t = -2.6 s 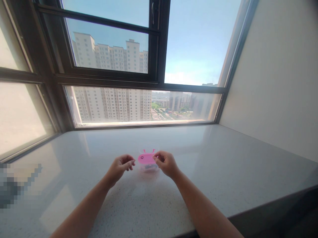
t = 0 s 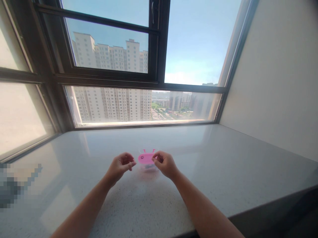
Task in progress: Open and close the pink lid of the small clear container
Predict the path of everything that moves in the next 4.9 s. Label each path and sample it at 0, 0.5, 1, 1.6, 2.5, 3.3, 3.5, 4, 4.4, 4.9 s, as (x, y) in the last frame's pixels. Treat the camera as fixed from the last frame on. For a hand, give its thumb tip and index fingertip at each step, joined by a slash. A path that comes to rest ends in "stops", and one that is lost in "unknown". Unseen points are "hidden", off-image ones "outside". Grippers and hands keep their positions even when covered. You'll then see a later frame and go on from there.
thin thread: (144, 161) (141, 164) (145, 163) (147, 159) (144, 162) (147, 167) stops
left hand: (136, 163)/(133, 161) (138, 165)/(136, 162) (137, 164)/(137, 157) (138, 164)/(138, 160) (140, 165)/(140, 163) (145, 170)/(145, 170) (144, 171)/(145, 170) stops
right hand: (153, 160)/(153, 161) (147, 166)/(147, 167) (151, 163)/(151, 165) (156, 159)/(156, 161) (149, 162)/(150, 163) (148, 167)/(150, 169) (149, 169)/(150, 169) (148, 170)/(150, 170) stops

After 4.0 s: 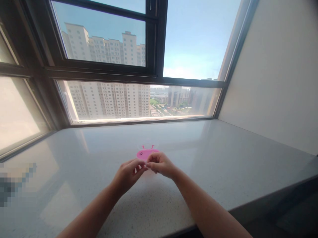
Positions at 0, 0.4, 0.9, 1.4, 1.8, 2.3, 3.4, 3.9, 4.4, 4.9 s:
right hand: (147, 166)/(149, 167) (146, 167)/(150, 167) (146, 167)/(150, 168) (146, 167)/(149, 169) (147, 167)/(144, 160) (147, 167)/(142, 167) (145, 166)/(145, 168) (146, 166)/(146, 167) (149, 164)/(147, 161) (148, 166)/(143, 163)

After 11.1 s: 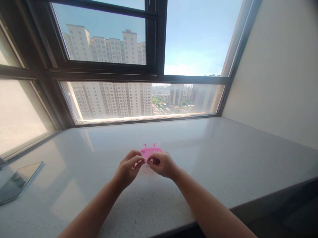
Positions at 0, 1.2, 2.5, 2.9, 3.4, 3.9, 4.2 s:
thin thread: (146, 161) (146, 160) (146, 160) (150, 150) (143, 152) (145, 153) (151, 146)
left hand: (143, 162)/(146, 161) (143, 163)/(146, 160) (143, 161)/(145, 158) (140, 158)/(140, 153) stops
right hand: (150, 163)/(149, 164) (150, 163)/(147, 162) (150, 161)/(149, 161) (160, 149)/(159, 149) (150, 151)/(149, 151) (153, 152)/(152, 152) (162, 140)/(163, 143)

